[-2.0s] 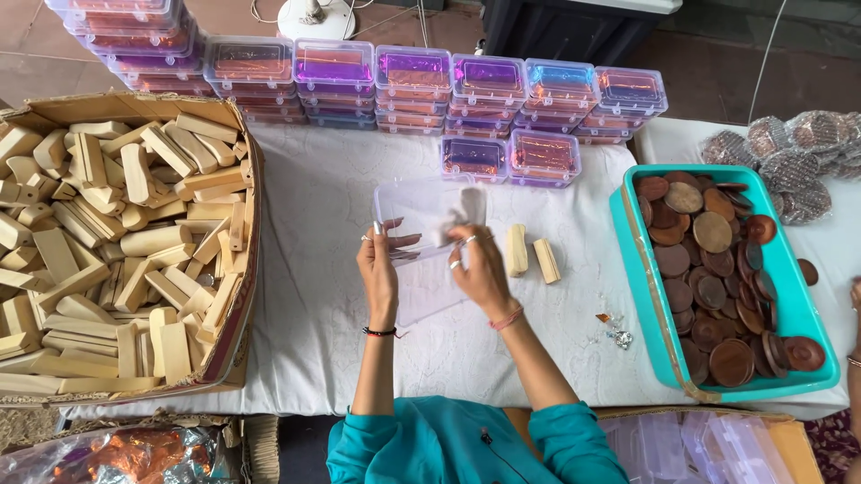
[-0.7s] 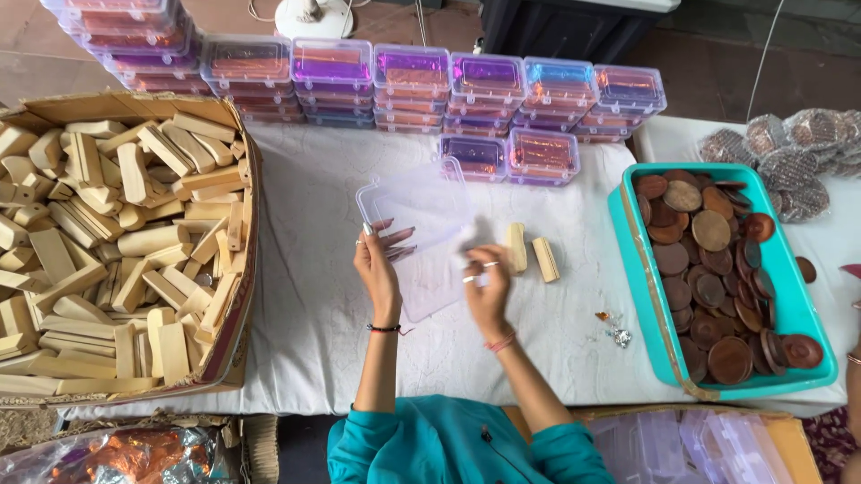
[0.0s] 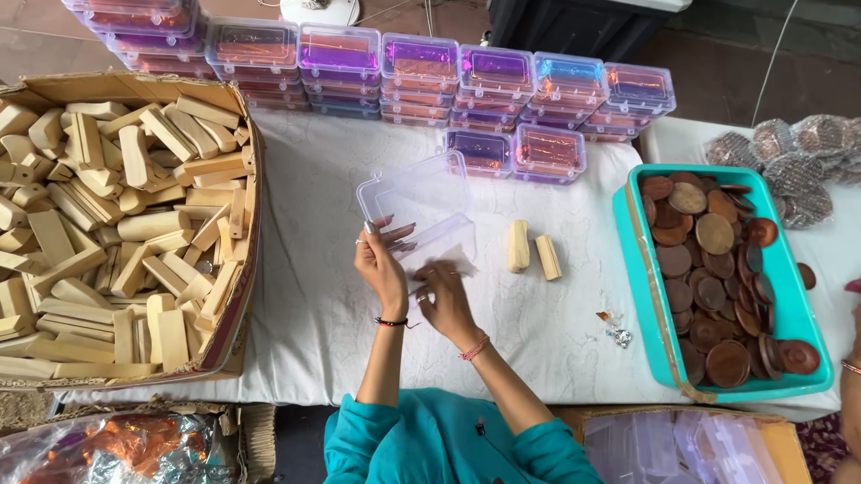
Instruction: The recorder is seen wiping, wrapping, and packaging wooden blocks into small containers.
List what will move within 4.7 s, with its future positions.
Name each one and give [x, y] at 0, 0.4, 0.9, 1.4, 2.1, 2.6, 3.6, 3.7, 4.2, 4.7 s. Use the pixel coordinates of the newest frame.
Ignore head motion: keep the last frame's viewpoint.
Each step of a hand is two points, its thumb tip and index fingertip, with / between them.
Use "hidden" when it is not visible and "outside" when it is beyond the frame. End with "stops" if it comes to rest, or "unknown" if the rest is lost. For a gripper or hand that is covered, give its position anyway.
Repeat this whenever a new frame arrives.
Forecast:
clear plastic hinged container: [420, 226] [398, 254] [346, 279] [305, 282] [309, 259] stops
white wiping cloth: [449, 263] [428, 325] [486, 366] [481, 367] [495, 344] [502, 336] [495, 360] [493, 366] hidden hidden
orange and silver foil sheet: hidden hidden hidden outside outside outside [255, 327] [339, 293] [435, 294] [429, 286]
left hand: [368, 229]/[389, 223] [345, 234]/[363, 231] [311, 282]/[300, 268] [297, 306]/[265, 302] [227, 479]/[218, 469] outside [318, 353]/[304, 339] [384, 332]/[377, 318] [452, 337]/[446, 311] [461, 382]/[459, 339]
right hand: [425, 291]/[419, 278] [440, 320]/[432, 320] [494, 342]/[478, 345] [491, 342]/[474, 344] [500, 316]/[487, 321] [497, 309]/[488, 310] [498, 329]/[491, 329] [492, 339]/[489, 336] [463, 325]/[457, 318] [444, 310]/[453, 277]

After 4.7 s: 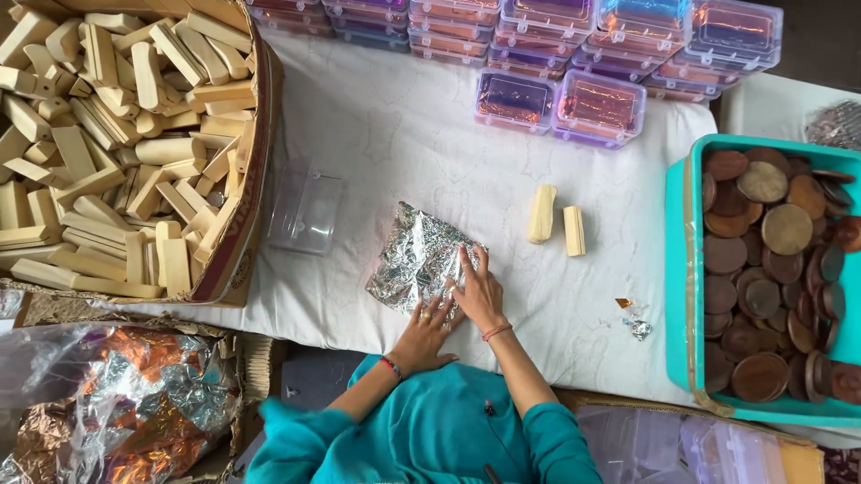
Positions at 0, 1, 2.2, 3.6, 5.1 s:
orange and silver foil sheet: [424, 262] [436, 261] [432, 280] [436, 289] [435, 268]
pale wooden block: [541, 214] [533, 199] [427, 247] [440, 276] hidden
left hand: [454, 354]/[460, 311] [474, 295]/[453, 240] [407, 261]/[399, 242] [429, 289]/[434, 263] [417, 269]/[428, 251]
right hand: [448, 280]/[463, 247] [517, 215]/[550, 206] [443, 263]/[441, 236] [456, 286]/[456, 257] [457, 267]/[456, 257]

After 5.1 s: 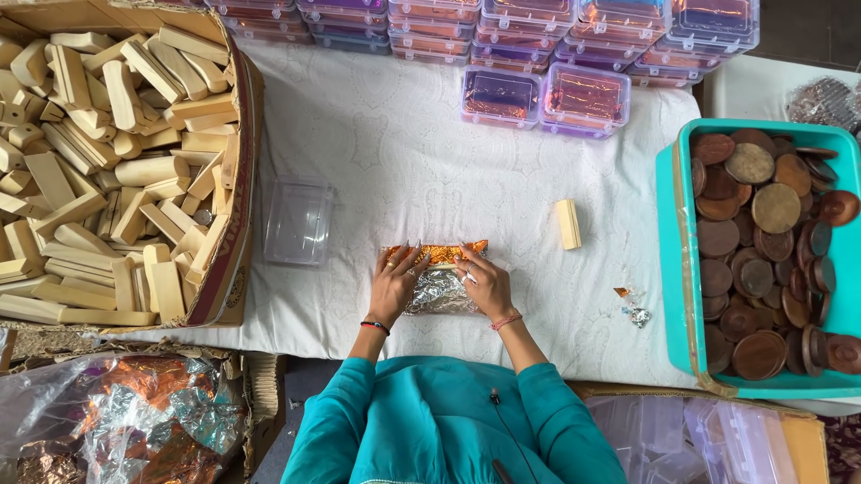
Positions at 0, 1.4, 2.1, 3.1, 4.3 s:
orange and silver foil sheet: [437, 276] [435, 267] [441, 257] [430, 244] [444, 258]
left hand: [416, 276]/[426, 256] [433, 287]/[433, 277] [434, 249]/[429, 245] [382, 224]/[381, 210] [429, 253]/[427, 252]
right hand: [457, 270]/[455, 261] [460, 269]/[458, 260] [442, 288]/[462, 248] [460, 248]/[459, 248] [463, 247]/[464, 246]

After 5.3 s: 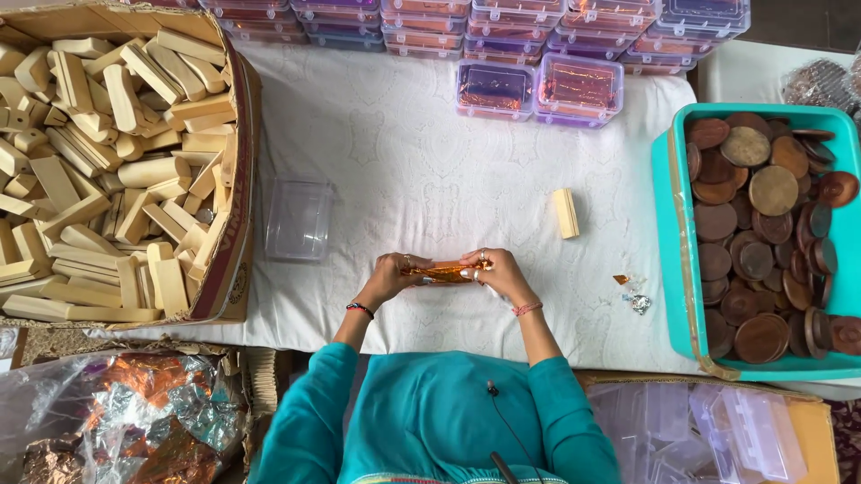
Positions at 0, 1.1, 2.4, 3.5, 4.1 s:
clear plastic hinged container: [299, 219] [300, 213] [447, 261] stops
orange and silver foil sheet: [441, 272] [463, 250] [438, 262] [445, 248] [446, 251]
left hand: [424, 279]/[430, 263] [339, 244]/[317, 218] [434, 225]/[442, 222] [444, 273]/[447, 255] [438, 265]/[444, 257]
right hand: [466, 272]/[464, 265] [494, 273]/[496, 269] [472, 279]/[472, 269] [470, 265]/[461, 258] [480, 272]/[483, 262]

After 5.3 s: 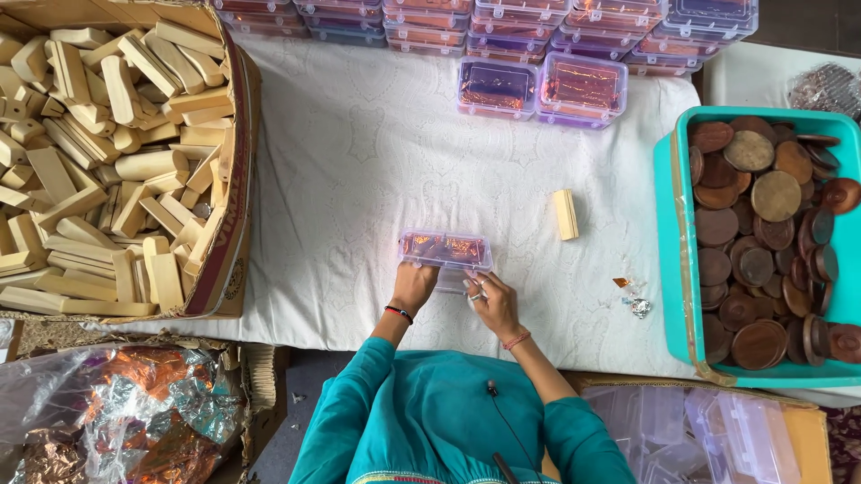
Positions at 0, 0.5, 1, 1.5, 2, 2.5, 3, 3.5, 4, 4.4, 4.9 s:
clear plastic hinged container: [444, 258] [447, 258] [449, 257] [449, 257] [449, 256] [449, 253] [448, 213] [429, 186] stops
orange and silver foil sheet: [444, 250] [447, 249] [449, 249] [449, 247] [449, 247] [449, 245] [446, 205] [427, 178] stops
left hand: [434, 264]/[443, 247] [432, 264]/[431, 253] [416, 269]/[411, 255] [409, 262]/[408, 252] [415, 262]/[406, 253] [411, 247]/[404, 233] [406, 206]/[401, 200] [390, 185]/[382, 177] [390, 266]/[371, 241] [369, 325]/[360, 299] [268, 361]/[261, 358]
right hand: [467, 281]/[468, 270] [466, 266]/[459, 254] [464, 266]/[460, 252] [464, 266]/[460, 252] [465, 266]/[462, 252] [465, 263]/[462, 254] [460, 213]/[459, 203] [443, 191]/[441, 181] [453, 252]/[456, 239] [470, 264]/[469, 256] [485, 250]/[487, 247]

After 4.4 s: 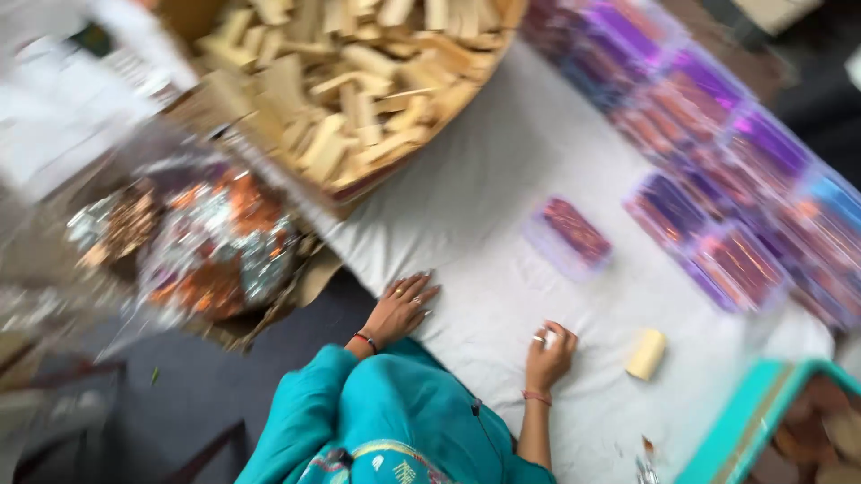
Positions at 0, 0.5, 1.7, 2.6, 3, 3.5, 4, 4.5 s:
copper and silver foil sheet: [117, 225] [117, 225] [431, 254] [485, 281] [506, 304] [508, 312] [514, 311] [508, 319]
left hand: [428, 311]/[438, 286] [344, 279]/[342, 272] [467, 295]/[471, 287] [505, 326]/[529, 301] [543, 325]/[540, 288] [512, 314]/[513, 280] [491, 331]/[523, 304] [493, 361]/[546, 327]
right hand: [545, 329]/[550, 322] [563, 327]/[567, 326] [536, 360]/[547, 351] [540, 352]/[542, 355] [522, 335]/[528, 331] [524, 339]/[557, 323] [535, 335]/[561, 310] [634, 352]/[656, 362]

